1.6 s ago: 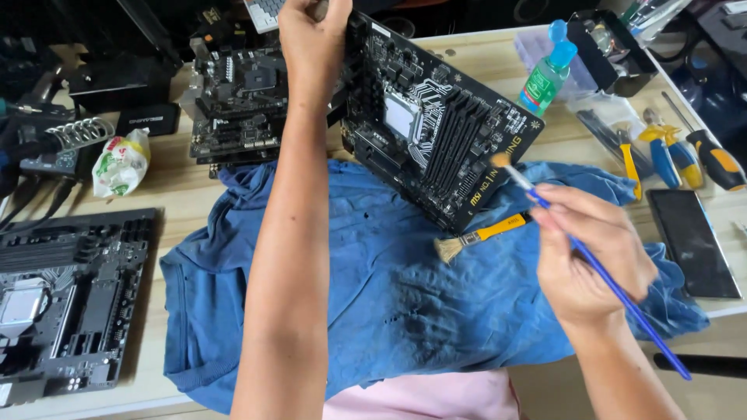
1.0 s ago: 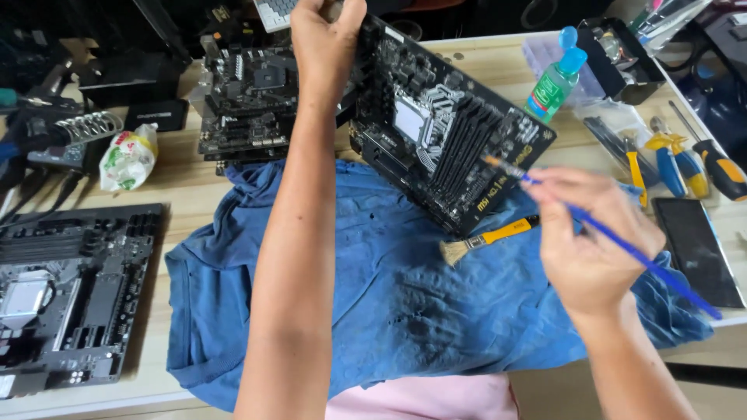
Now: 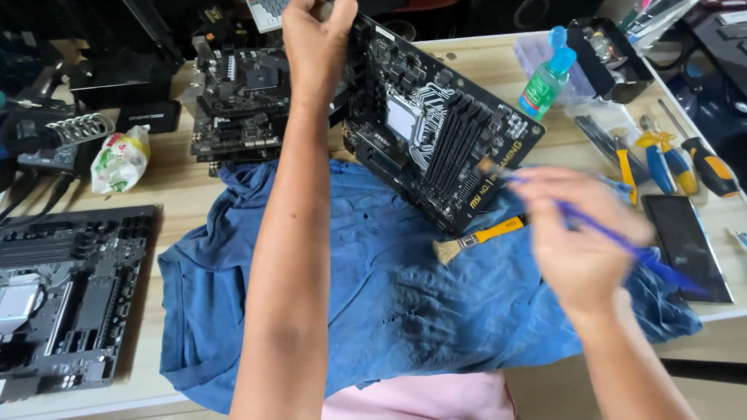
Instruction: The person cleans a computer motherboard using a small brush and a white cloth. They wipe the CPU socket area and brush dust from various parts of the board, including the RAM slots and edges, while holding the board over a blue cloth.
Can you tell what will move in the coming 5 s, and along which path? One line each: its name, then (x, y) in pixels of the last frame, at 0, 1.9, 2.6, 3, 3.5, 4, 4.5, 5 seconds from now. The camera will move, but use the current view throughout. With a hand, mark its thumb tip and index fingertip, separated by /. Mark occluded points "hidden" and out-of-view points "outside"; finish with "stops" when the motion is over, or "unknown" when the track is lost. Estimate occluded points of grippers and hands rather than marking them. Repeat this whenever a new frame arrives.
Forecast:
black MSI motherboard with white circuit pattern: (435, 125) hidden (436, 119) (437, 116) (437, 117) (440, 113) (411, 102) (379, 132)
thin blue paintbrush: (595, 226) (505, 257) (514, 261) (511, 255) (491, 258) (536, 244) (536, 176) (507, 170)
right hand: (529, 177)/(523, 195) (475, 228)/(474, 234) (479, 227)/(475, 236) (480, 227)/(481, 237) (469, 231)/(468, 240) (500, 225)/(498, 235) (497, 171)/(503, 178) (477, 170)/(485, 175)

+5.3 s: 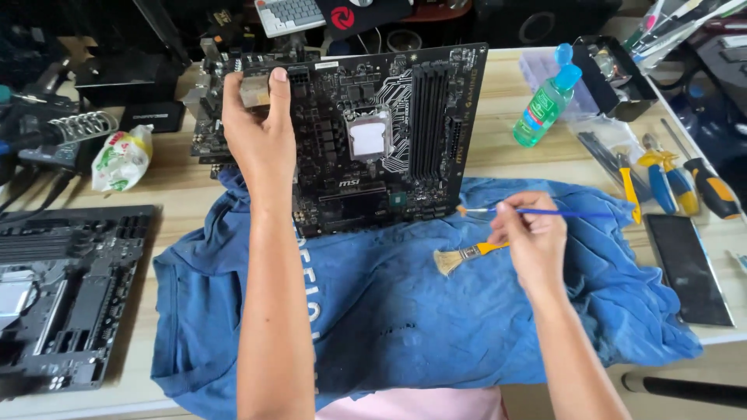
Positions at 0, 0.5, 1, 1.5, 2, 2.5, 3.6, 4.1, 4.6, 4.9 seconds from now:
black MSI motherboard with white circuit pattern: (376, 140) (369, 132) (368, 133) (366, 134) (359, 132) stops
thin blue paintbrush: (533, 212) (496, 225) (488, 216) (478, 215) (469, 221) (496, 202) (484, 230) (476, 239) (475, 243) (494, 234)
left hand: (276, 71)/(267, 88) (274, 72)/(261, 75) (272, 73)/(264, 79) (276, 75)/(266, 87) (276, 76)/(269, 100) (274, 82)/(267, 103) stops
right hand: (500, 205)/(508, 207) (474, 215)/(468, 212) (462, 209)/(455, 215) (454, 210)/(446, 215) (450, 217)/(443, 222) (473, 200)/(466, 202) (466, 215)/(466, 226) (451, 225)/(450, 237) (455, 226)/(454, 239) (471, 220)/(467, 234)

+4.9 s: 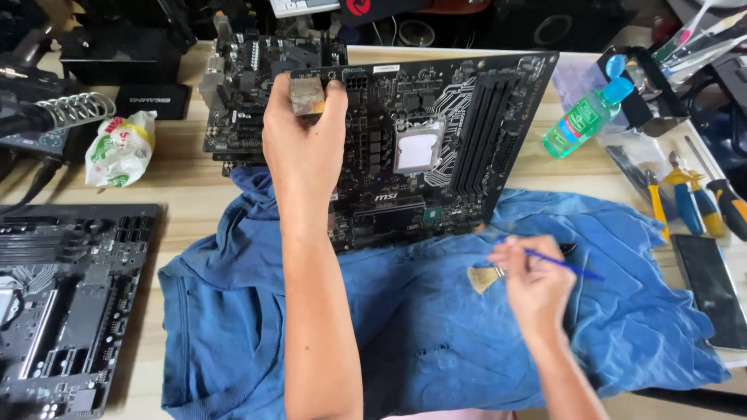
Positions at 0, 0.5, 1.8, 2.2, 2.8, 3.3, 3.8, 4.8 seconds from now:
black MSI motherboard with white circuit pattern: (421, 152) (423, 151) (423, 160) (424, 163) (416, 172) stops
thin blue paintbrush: (539, 255) (538, 250) (465, 236) (482, 236) (451, 246) (428, 246) (446, 242) (437, 240)
left hand: (333, 88)/(321, 111) (333, 85)/(324, 107) (341, 101)/(314, 116) (346, 119)/(307, 76) (349, 125)/(328, 128) stops
right hand: (514, 239)/(508, 253) (513, 233)/(511, 246) (438, 231)/(436, 241) (457, 234)/(454, 240) (425, 242)/(419, 253) (400, 244)/(396, 254) (413, 242)/(411, 245) (408, 238)/(407, 247)

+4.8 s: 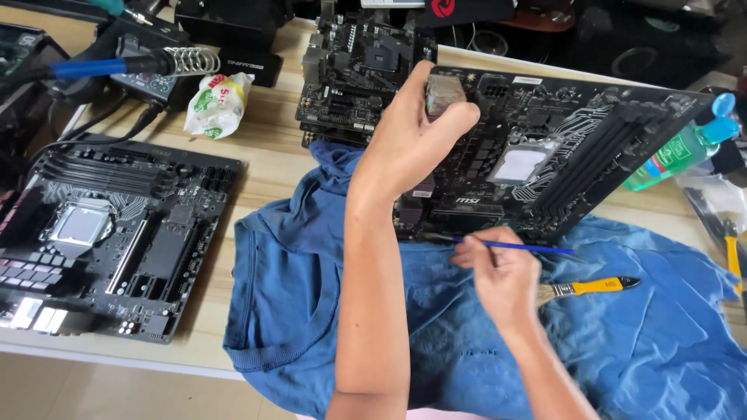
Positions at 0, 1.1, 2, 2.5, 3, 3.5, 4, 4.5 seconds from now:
black MSI motherboard with white circuit pattern: (526, 163) (514, 164) (538, 131) (554, 111) (481, 131) (482, 145) (459, 97) (521, 48)
thin blue paintbrush: (502, 244) (657, 275) stops
left hand: (467, 111)/(443, 114) (445, 103)/(404, 62) unknown
right hand: (471, 237)/(468, 245) (689, 300)/(677, 273) (629, 321)/(612, 307) (597, 227)/(596, 216) (557, 192)/(555, 175) outside (737, 383)/(730, 369) (538, 311)/(524, 285)

